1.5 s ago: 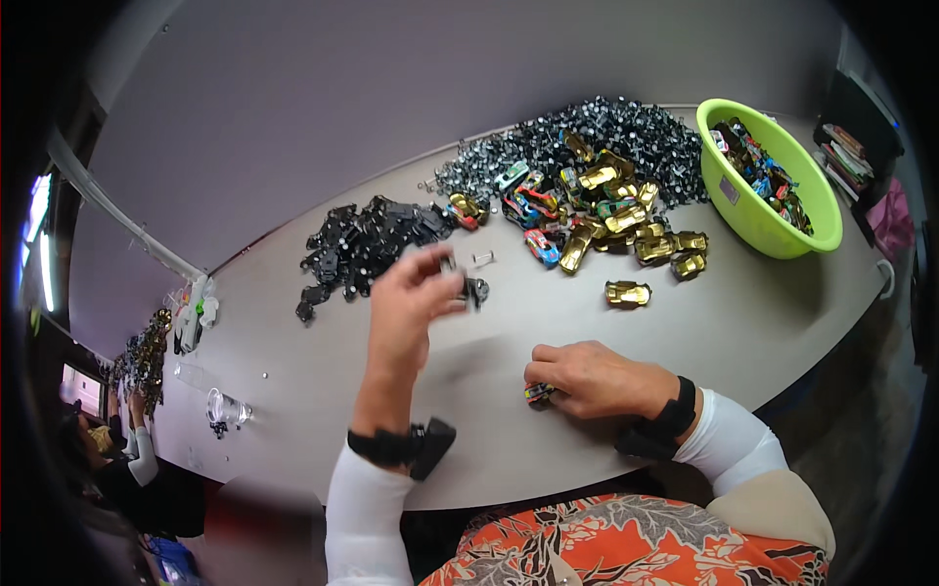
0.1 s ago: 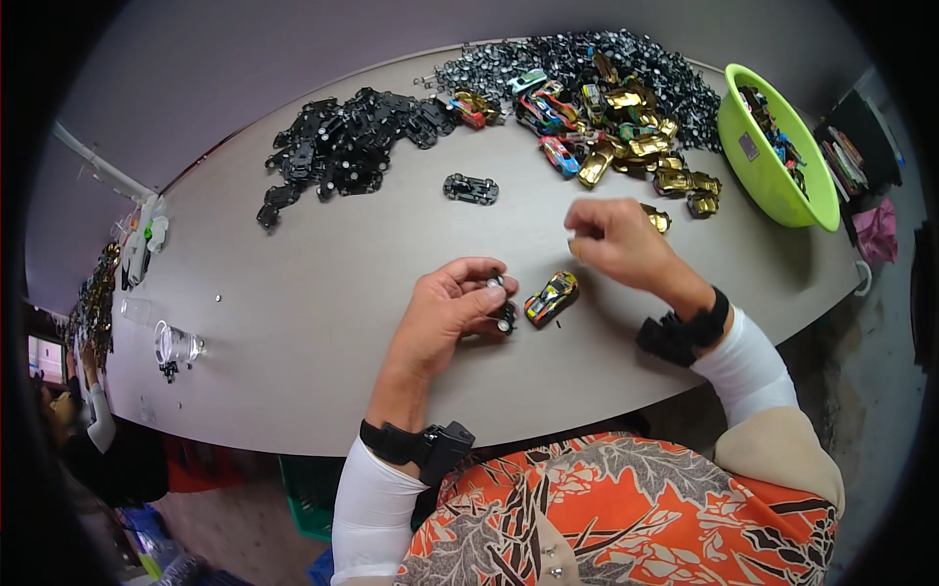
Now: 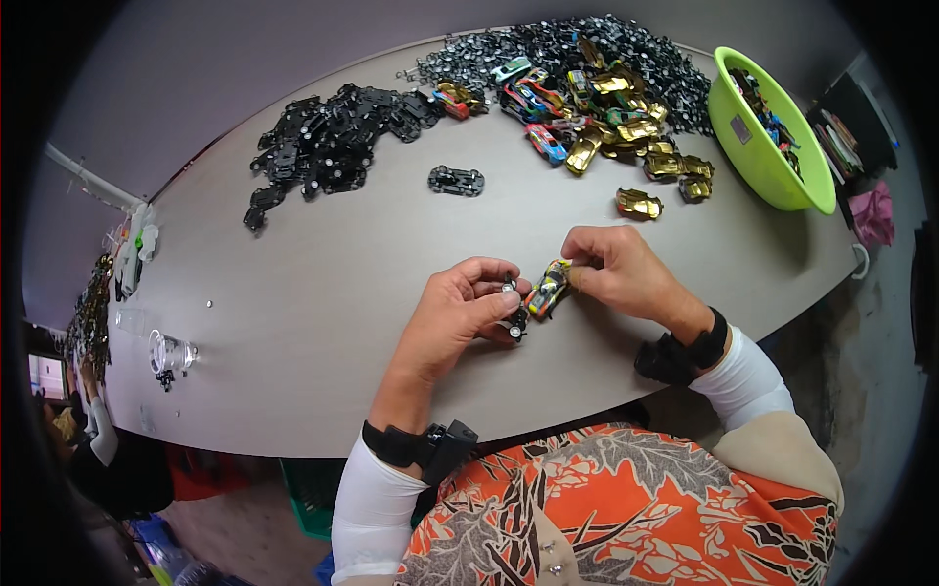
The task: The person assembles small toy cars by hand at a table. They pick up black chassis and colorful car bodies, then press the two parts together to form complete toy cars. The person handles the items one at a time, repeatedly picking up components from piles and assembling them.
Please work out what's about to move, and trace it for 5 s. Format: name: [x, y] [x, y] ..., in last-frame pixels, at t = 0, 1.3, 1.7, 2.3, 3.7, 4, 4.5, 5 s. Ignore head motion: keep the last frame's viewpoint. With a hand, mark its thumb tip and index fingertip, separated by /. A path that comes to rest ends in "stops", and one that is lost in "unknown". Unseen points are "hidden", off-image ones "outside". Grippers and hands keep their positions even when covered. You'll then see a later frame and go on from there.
black car chassis: [514, 308] [491, 265] [497, 266] [498, 264] [515, 295] [512, 301] [493, 277] [503, 292]
yellow patterned car body: [549, 289] [539, 254] [534, 254] [531, 252] [528, 278] [522, 284] [515, 277] [507, 270]
small metal tool: hidden [566, 248] [561, 253] [557, 255] [555, 271] [549, 290] [536, 277] [559, 266]
left hand: [516, 295]/[516, 271] [480, 264]/[480, 221] [488, 265]/[484, 223] [494, 266]/[483, 222] [516, 295]/[514, 274] [526, 301]/[523, 288] [494, 272]/[491, 255] [513, 289]/[518, 272]
right hand: [578, 267]/[572, 257] [542, 264]/[545, 212] [538, 267]/[545, 215] [535, 267]/[545, 219] [557, 277]/[551, 279] [548, 300]/[541, 296] [534, 292]/[531, 287] [557, 275]/[553, 277]

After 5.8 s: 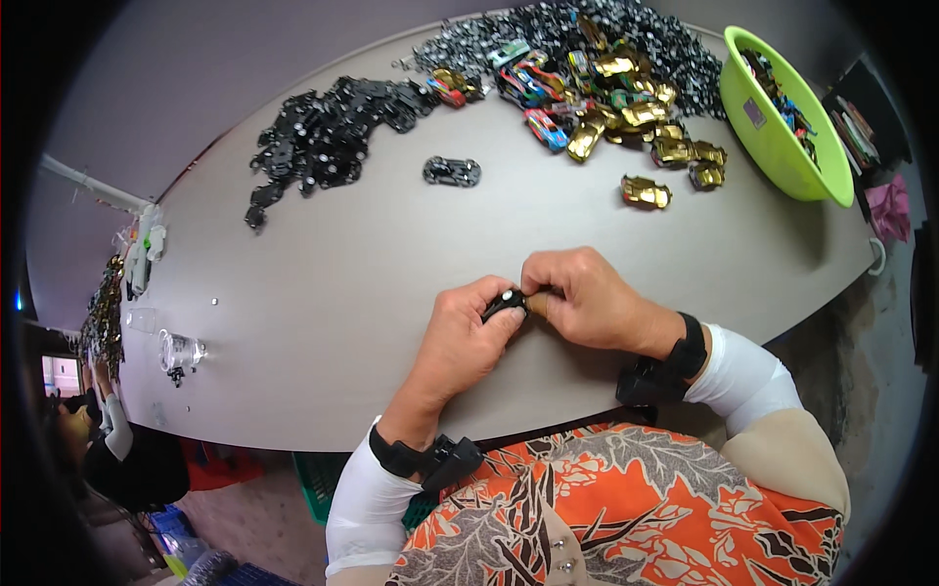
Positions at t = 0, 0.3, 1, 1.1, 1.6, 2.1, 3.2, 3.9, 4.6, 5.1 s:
black car chassis: [503, 305] [404, 417] hidden hidden hidden hidden hidden hidden hidden hidden
black car chassis: [452, 171] [452, 171] [449, 320] [468, 283] [447, 231] [469, 211] [478, 233] [484, 239] [495, 247] [504, 250]
red and blue car body: [546, 129] [546, 129] [546, 129] [546, 129] [516, 183] [511, 207] [517, 211] [503, 225] [501, 241] [511, 250]
small metal tool: [524, 217] [516, 204] hidden hidden hidden hidden [543, 208] [532, 233] [533, 248] [540, 243]
left hand: [518, 313]/[523, 303] [415, 420]/[417, 386] [422, 308]/[432, 285] [452, 272]/[465, 256] [447, 233]/[440, 211] [484, 225]/[475, 206] [478, 232]/[478, 195] [495, 247]/[491, 204] [506, 260]/[500, 217] [509, 254]/[518, 217]
right hand: [535, 299]/[531, 295] [514, 218]/[503, 209] [485, 309]/[433, 290] [493, 278]/[456, 241] [544, 179]/[528, 171] [537, 187]/[535, 178] [521, 226]/[522, 188] [516, 245]/[521, 220] [513, 263]/[500, 230] [523, 257]/[516, 240]

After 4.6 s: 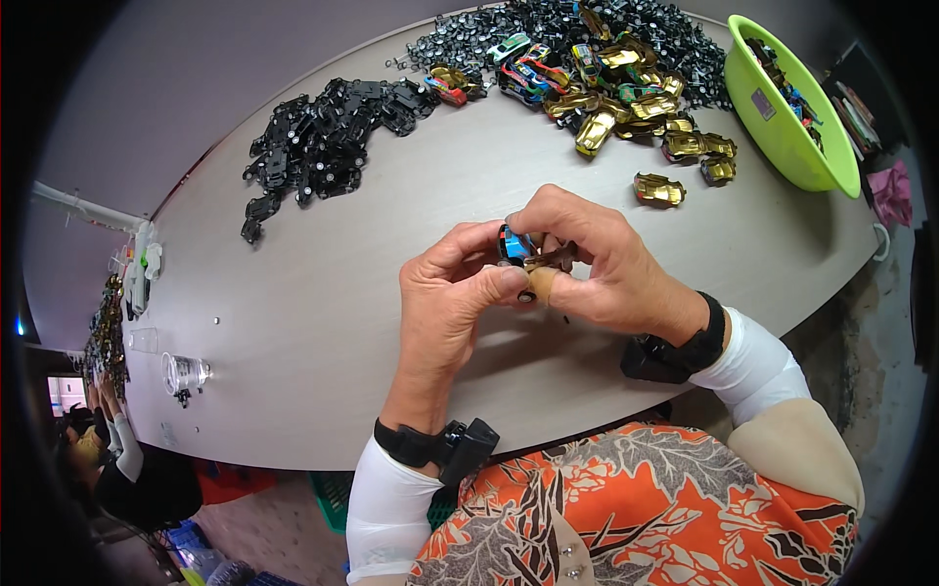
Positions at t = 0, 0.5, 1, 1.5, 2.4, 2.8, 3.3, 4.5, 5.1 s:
black car chassis: [514, 261] [521, 262] [528, 273] [531, 305] [518, 291] [512, 278] [525, 281] hidden hidden
red and blue car body: [518, 252] [529, 261] [540, 263] [549, 294] [523, 279] hidden hidden hidden hidden
small metal tool: [552, 258] [557, 251] [564, 238] [569, 253] [559, 250] [555, 250] [570, 241] hidden hidden
left hand: [522, 271]/[514, 223] [526, 263]/[532, 223] [528, 277]/[530, 247] [532, 286]/[546, 256] [542, 299]/[540, 283] [516, 279]/[520, 245] [534, 277]/[535, 254] [377, 488]/[363, 478] [511, 255]/[512, 230]
right hand: [531, 274]/[517, 240] [540, 265]/[532, 249] [546, 269]/[552, 236] [555, 289]/[560, 249] [551, 288]/[547, 282] [555, 261]/[539, 251] [570, 255]/[559, 244] [597, 148]/[574, 127] [558, 288]/[545, 266]

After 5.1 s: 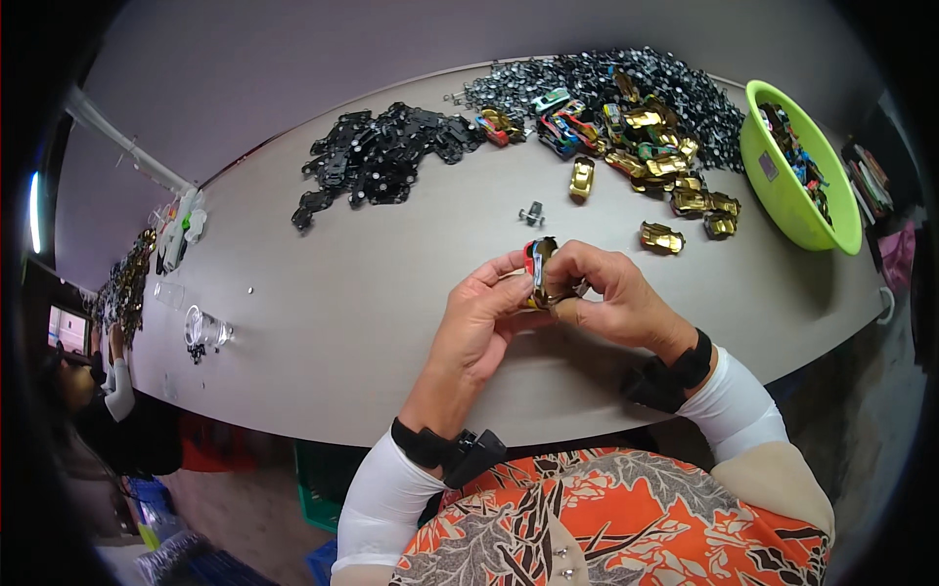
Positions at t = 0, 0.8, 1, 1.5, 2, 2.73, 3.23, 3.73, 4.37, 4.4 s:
pile of black chassis: [379, 155] [379, 155] [379, 155] [379, 155] [379, 155] [403, 166] [426, 182] [433, 198] [431, 232] [434, 226]
red, yellow and gold car body: [534, 272] [516, 281] [533, 299] [541, 315] [563, 290] [564, 289] [562, 287] [554, 280] [548, 271] [551, 271]
gold car body: [546, 270] [575, 246] [586, 208] stops
small metal tool: hidden [607, 231] [603, 241] [593, 266] [584, 289] [584, 289] [587, 289] [584, 282] [578, 275] [581, 273]
left hand: [527, 274]/[531, 256] [497, 276]/[512, 271] [507, 282]/[522, 283] [533, 307]/[534, 305] [444, 217]/[434, 205] [395, 211]/[378, 185] [387, 156]/[367, 164] [423, 165]/[400, 147] [365, 163]/[349, 171] [378, 160]/[361, 170]
right hand: [560, 306]/[552, 285] [594, 243]/[594, 224] [568, 259]/[568, 258] [554, 311]/[558, 308] [583, 295]/[578, 282] [584, 297]/[582, 284] [582, 300]/[581, 284] [575, 293]/[572, 275] [575, 284]/[572, 267] [574, 284]/[571, 266]

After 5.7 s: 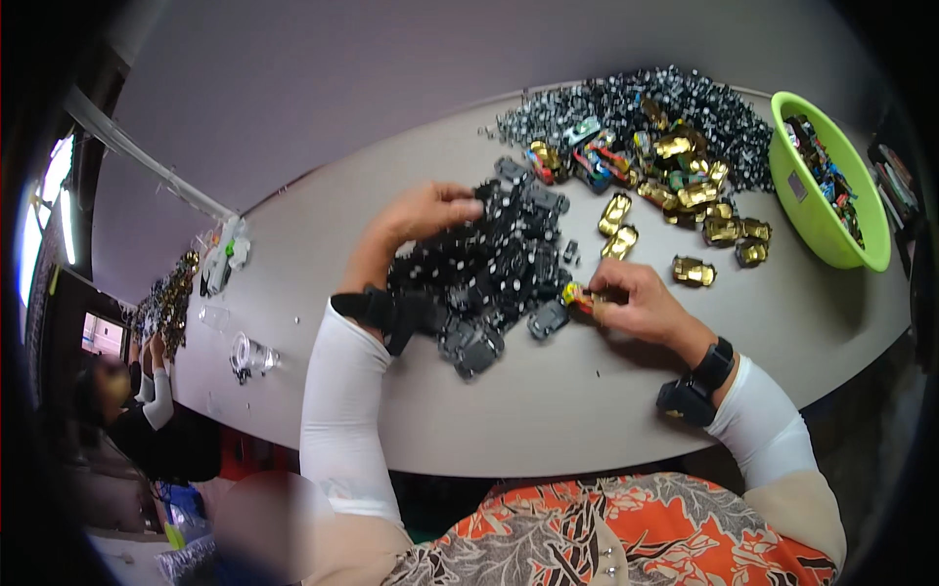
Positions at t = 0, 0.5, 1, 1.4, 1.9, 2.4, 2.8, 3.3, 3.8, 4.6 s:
black car chassis: [549, 318] [549, 318] [579, 317] [569, 297] [573, 298] [574, 302] [579, 304] [586, 305] [576, 322] [579, 329]
red, yellow and gold car body: [578, 297] [587, 306] [602, 315] [624, 271] [614, 282] [603, 286] [591, 300] [593, 299] [592, 312] [598, 326]
small metal tool: hidden hidden hidden hidden [636, 296] [624, 306] [614, 319] [616, 321] [620, 306] [616, 317]
left hand: [475, 208]/[468, 198] [549, 340]/[539, 329] [567, 338]/[564, 325] [571, 300]/[569, 259] [575, 308]/[574, 259] [577, 313]/[576, 263] [583, 327]/[585, 277] [590, 326]/[595, 280] [589, 334]/[591, 307] [587, 345]/[586, 324]
right hand: [599, 308]/[599, 295] [612, 317]/[611, 306] [629, 320]/[627, 308] [633, 286]/[628, 246] [614, 309]/[627, 254] [606, 317]/[616, 271] [604, 324]/[601, 280] [596, 329]/[591, 295] [616, 315]/[615, 310] [614, 324]/[604, 315]

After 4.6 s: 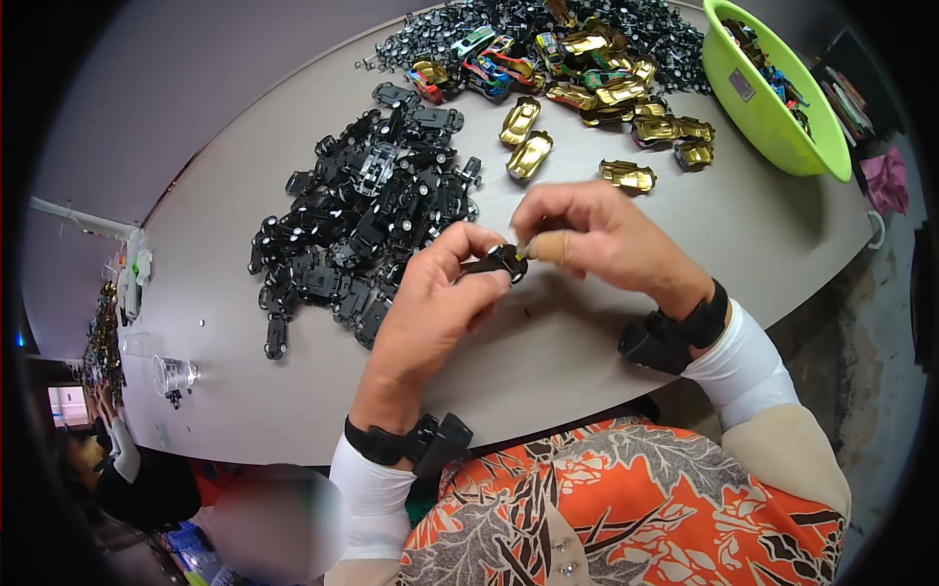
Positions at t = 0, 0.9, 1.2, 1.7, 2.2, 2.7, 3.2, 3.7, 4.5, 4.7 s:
black car chassis: [491, 264] [508, 283] [512, 285] [506, 268] [507, 267] [512, 278] [501, 286] [507, 294] [496, 315] [485, 336]
red, yellow and gold car body: [516, 256] [509, 264] [515, 269] [523, 258] [528, 263] [526, 263] [508, 269] [507, 277] [500, 313] [498, 321]
small metal tool: [537, 242] [544, 255] [561, 233] [551, 249] [549, 250] [547, 251] [540, 262] [550, 267] [526, 291] [529, 307]
left hand: [506, 282]/[500, 256] [522, 287]/[527, 275] [527, 304]/[528, 264] [531, 298]/[512, 240] [527, 299]/[509, 234] [535, 307]/[519, 236] [537, 311]/[517, 282] [523, 299]/[532, 290] [510, 323]/[516, 314] [499, 340]/[503, 329]
right hand: [536, 251]/[521, 242] [541, 272]/[529, 266] [559, 265]/[539, 238] [539, 281]/[523, 230] [542, 264]/[534, 249] [538, 280]/[517, 170] [548, 270]/[538, 261] [545, 289]/[533, 283] [525, 306]/[509, 296] [528, 317]/[514, 308]

